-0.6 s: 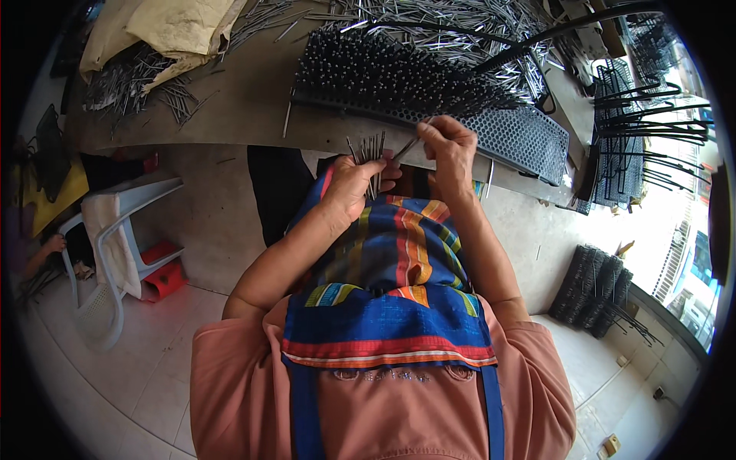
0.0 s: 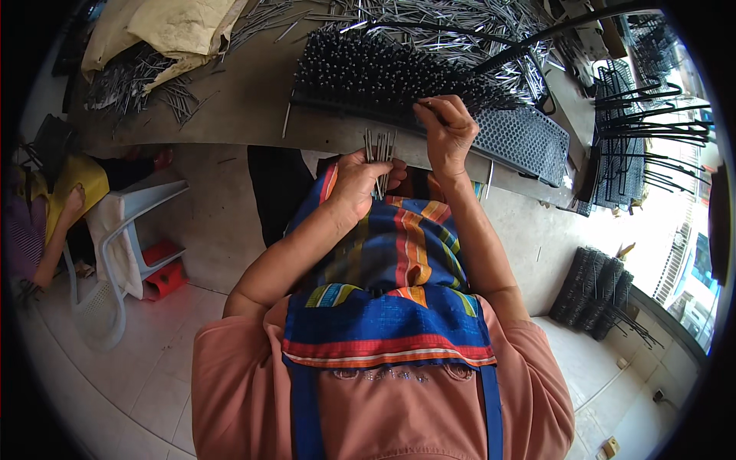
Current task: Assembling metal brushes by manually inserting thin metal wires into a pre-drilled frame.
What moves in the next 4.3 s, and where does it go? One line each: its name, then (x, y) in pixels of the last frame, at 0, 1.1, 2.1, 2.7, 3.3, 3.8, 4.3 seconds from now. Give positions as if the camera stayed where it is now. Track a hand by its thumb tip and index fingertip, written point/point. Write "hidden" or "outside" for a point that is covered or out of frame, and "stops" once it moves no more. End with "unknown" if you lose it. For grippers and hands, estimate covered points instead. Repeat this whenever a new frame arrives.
bundle of thin metal wires: (378, 161) (369, 170) (390, 159) (411, 166) (414, 162) (408, 163) (417, 165)
left hand: (391, 164)/(394, 155) (381, 172)/(383, 163) (406, 156)/(412, 153) (422, 169)/(427, 164) (425, 162)/(428, 155) (422, 158)/(428, 154) (424, 165)/(431, 161)
right hand: (420, 108)/(424, 103) (406, 110)/(406, 105) (439, 138)/(437, 140) (460, 115)/(464, 109) (453, 119)/(455, 109) (484, 128)/(483, 128) (474, 121)/(477, 118)

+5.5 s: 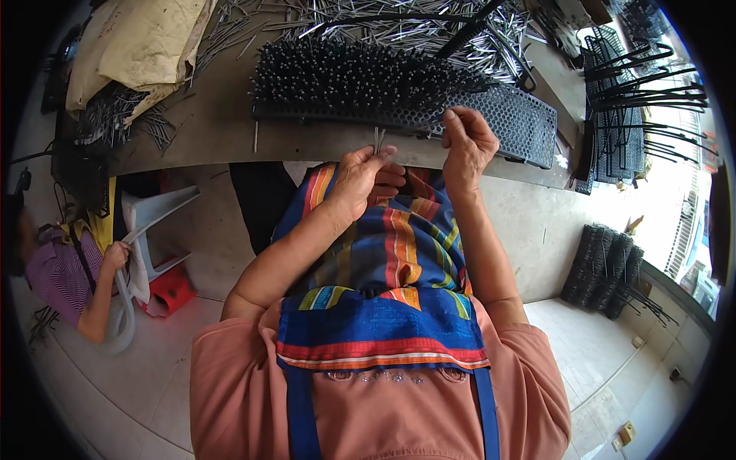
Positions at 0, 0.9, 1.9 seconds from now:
right hand: (444, 114)/(443, 115) (423, 97)/(427, 95) (416, 108)/(418, 100)

